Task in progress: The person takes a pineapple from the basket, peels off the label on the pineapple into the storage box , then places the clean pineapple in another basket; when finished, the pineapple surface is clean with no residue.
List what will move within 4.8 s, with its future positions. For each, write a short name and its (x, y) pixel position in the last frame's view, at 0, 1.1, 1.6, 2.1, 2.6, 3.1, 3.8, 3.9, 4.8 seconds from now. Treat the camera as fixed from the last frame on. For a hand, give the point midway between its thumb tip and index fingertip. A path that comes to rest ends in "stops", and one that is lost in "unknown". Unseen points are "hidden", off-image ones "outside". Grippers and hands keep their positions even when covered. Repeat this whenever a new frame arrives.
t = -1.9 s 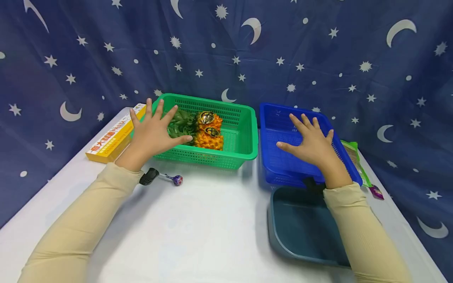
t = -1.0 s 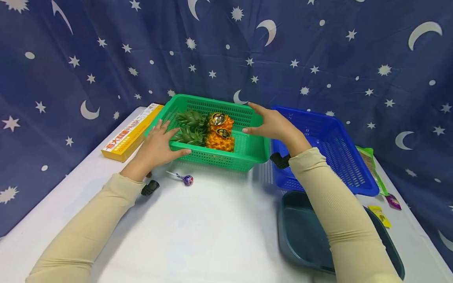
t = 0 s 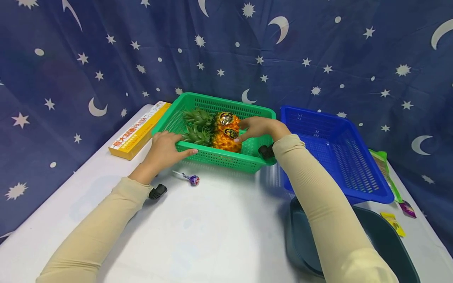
small yellow-orange pineapple: (222, 141) (222, 141) (221, 140) (221, 139) (223, 137) (228, 135) (236, 129) (239, 131) (237, 174)
round black-and-gold label: (231, 134) (231, 134) (232, 132) (231, 130) (234, 127) (239, 122) (253, 117) (255, 119) (254, 163)
right hand: (235, 133) (229, 138) (230, 138) (230, 135) (234, 132) (239, 127) (251, 124) (253, 127) (251, 172)

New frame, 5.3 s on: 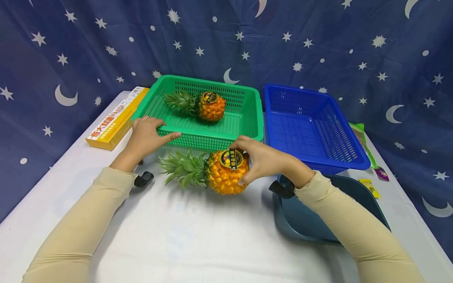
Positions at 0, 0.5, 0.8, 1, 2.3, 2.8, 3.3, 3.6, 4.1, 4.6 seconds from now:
small yellow-orange pineapple: (218, 172) (219, 178) (220, 180) (221, 181) (224, 177) (224, 177) (224, 178) (225, 178) (226, 177) (228, 177)
round black-and-gold label: (231, 160) (230, 165) (232, 168) (234, 169) (236, 163) (236, 163) (237, 164) (239, 165) (254, 165) (291, 178)
left hand: (173, 129) (173, 129) (173, 129) (173, 129) (224, 166) (228, 169) stops
right hand: (232, 168) (230, 173) (232, 175) (233, 177) (236, 155) (231, 157) (233, 161) (238, 159) (255, 158) (292, 171)

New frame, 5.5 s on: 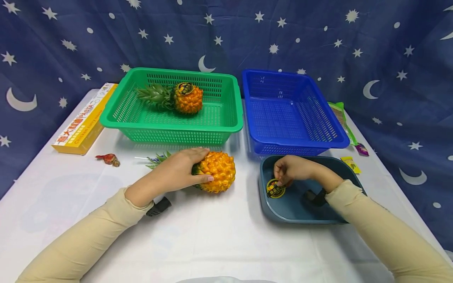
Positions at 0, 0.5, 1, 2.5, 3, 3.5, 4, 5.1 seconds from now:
small yellow-orange pineapple: hidden hidden hidden (206, 175) (206, 175) (206, 175) (205, 176) (236, 130)
right hand: (277, 183) (276, 185) (278, 183) (249, 161) (217, 159) (205, 169) (205, 171) (239, 123)

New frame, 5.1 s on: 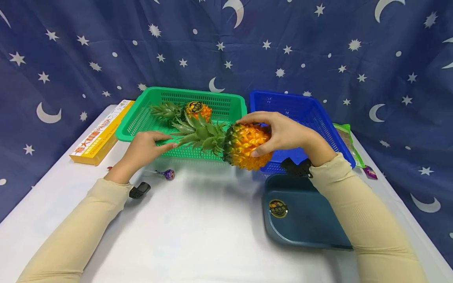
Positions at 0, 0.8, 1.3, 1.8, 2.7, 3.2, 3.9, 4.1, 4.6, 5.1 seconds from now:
small yellow-orange pineapple: (239, 145) (286, 115) (292, 120) (294, 127) (287, 127) stops
right hand: (244, 139) (290, 109) (297, 115) (297, 123) (273, 93) (242, 92) (211, 98) (208, 101) unknown

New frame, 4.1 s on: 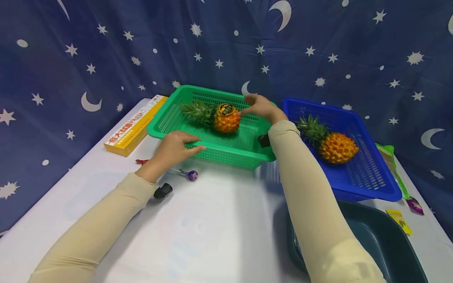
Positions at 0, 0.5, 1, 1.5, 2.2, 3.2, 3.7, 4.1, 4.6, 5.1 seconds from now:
small deep-orange pineapple: (220, 118) (220, 118) (220, 119) (220, 118) (224, 112) (236, 105) (241, 111) (241, 117) (245, 129) (246, 155)
round black-and-gold label: (226, 109) (226, 109) (226, 110) (226, 110) (227, 103) (241, 95) (248, 101) (250, 106) (257, 118) (260, 144)

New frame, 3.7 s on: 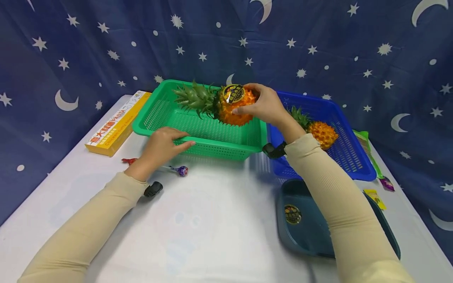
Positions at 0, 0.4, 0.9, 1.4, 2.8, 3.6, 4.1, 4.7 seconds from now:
small deep-orange pineapple: (227, 105) (228, 111) (232, 122) (234, 148) (224, 185) (223, 192) stops
round black-and-gold label: (234, 94) (236, 99) (244, 111) (247, 136) (232, 175) (232, 184) (232, 188) (231, 188)
right hand: (238, 98) (241, 104) (249, 115) (251, 141) (235, 180) (233, 186) (232, 184) (234, 174)

